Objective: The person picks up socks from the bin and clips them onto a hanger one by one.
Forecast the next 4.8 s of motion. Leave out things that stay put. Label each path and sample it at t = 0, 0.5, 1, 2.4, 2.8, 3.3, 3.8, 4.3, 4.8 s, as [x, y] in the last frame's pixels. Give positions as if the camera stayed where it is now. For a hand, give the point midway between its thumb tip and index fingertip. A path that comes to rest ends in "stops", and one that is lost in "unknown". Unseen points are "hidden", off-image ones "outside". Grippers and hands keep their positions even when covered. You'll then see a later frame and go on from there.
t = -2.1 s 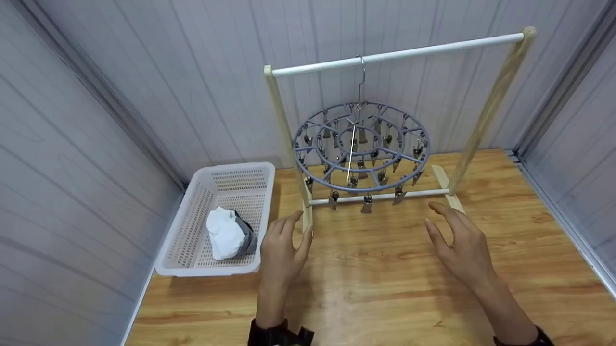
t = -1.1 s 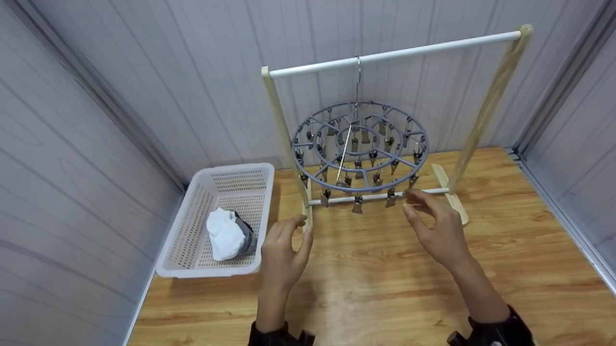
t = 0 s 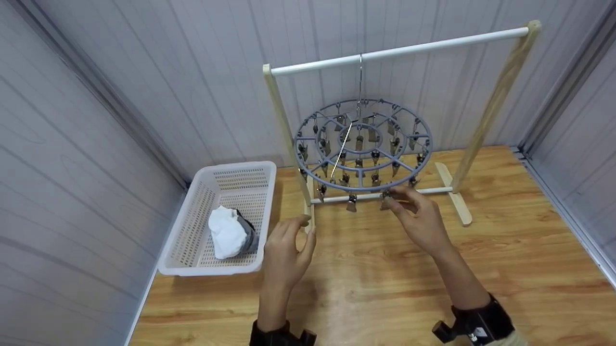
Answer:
left hand: [309, 223] [309, 223] [308, 222] [221, 213] [223, 213] [208, 209] unknown
right hand: [382, 195] [381, 195] [380, 196] [374, 200] stops

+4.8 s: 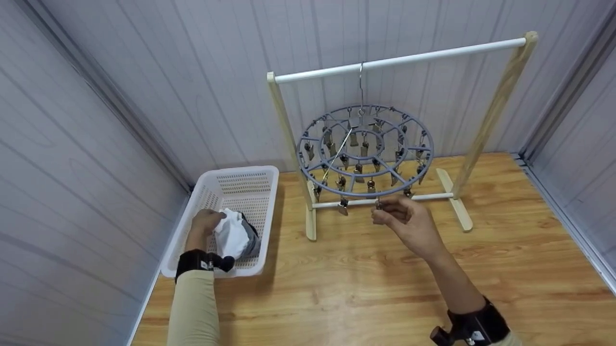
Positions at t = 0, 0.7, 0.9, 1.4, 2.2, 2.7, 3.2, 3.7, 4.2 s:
white sock: [231, 235] [230, 234] [230, 232] [232, 228] [276, 221] [319, 241] [335, 241] [344, 241] [347, 241]
left hand: [218, 215] [217, 208] [218, 206] [222, 200] [265, 200] [311, 222] [330, 222] [338, 222] [342, 223]

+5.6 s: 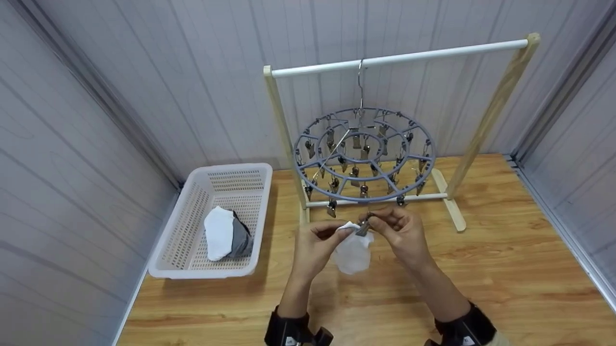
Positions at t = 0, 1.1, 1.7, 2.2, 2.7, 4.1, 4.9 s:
white sock: [353, 250] [351, 248] [343, 246] [333, 245] stops
left hand: [349, 225] [347, 225] [338, 223] [328, 220] [322, 220] stops
right hand: [366, 217] [361, 217] [368, 210] [392, 202] [395, 198] [366, 203] [365, 209]

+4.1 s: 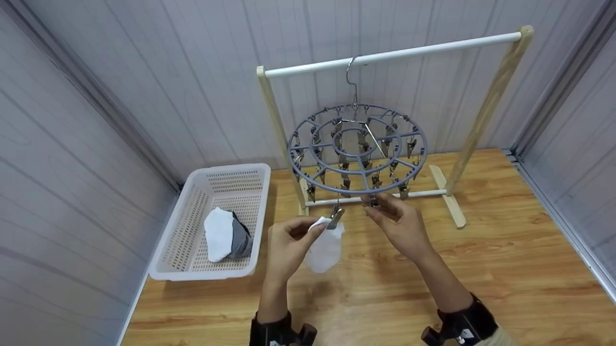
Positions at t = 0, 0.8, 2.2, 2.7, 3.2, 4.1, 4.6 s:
white sock: [324, 246] [323, 244] [339, 225] stops
left hand: [321, 222] [319, 221] [306, 218] [296, 213] [286, 215] [244, 211] [220, 218]

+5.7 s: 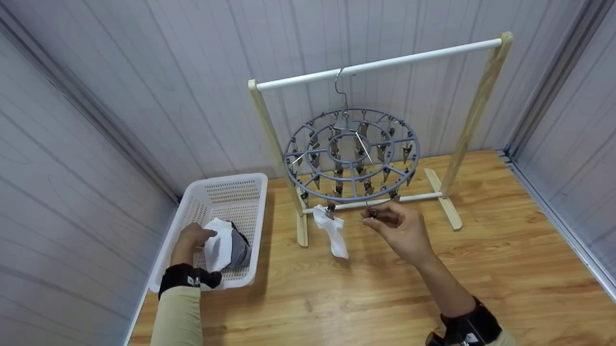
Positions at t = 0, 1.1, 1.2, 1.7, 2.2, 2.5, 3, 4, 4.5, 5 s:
white sock: [218, 245] [219, 243] [218, 243] [218, 241] [214, 239] [212, 237] [230, 240] [279, 249] [290, 242] [309, 246]
left hand: [206, 232] [209, 224] [209, 223] [211, 217] [208, 214] [204, 212] [219, 207] [264, 229] [284, 230] [301, 230]

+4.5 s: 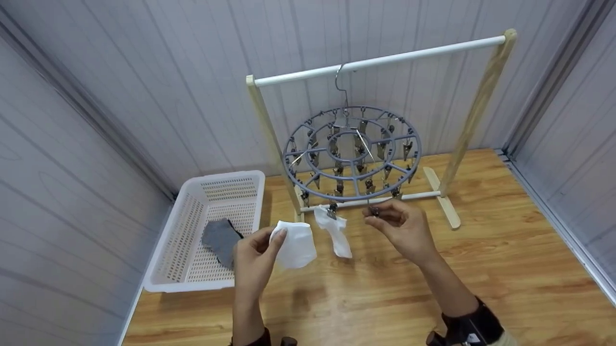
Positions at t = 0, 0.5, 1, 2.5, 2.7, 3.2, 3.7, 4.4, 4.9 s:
white sock: [295, 244] [313, 248] [328, 251] [353, 256] [353, 256] [353, 259] [350, 258] [329, 253] [313, 250]
left hand: [283, 229] [301, 229] [317, 231] [347, 236] [347, 235] [347, 236] [344, 235] [321, 229] [304, 227]
right hand: [364, 214] [366, 215] [368, 220] [366, 222] [365, 222] [361, 225] [356, 224] [372, 209] [382, 203]

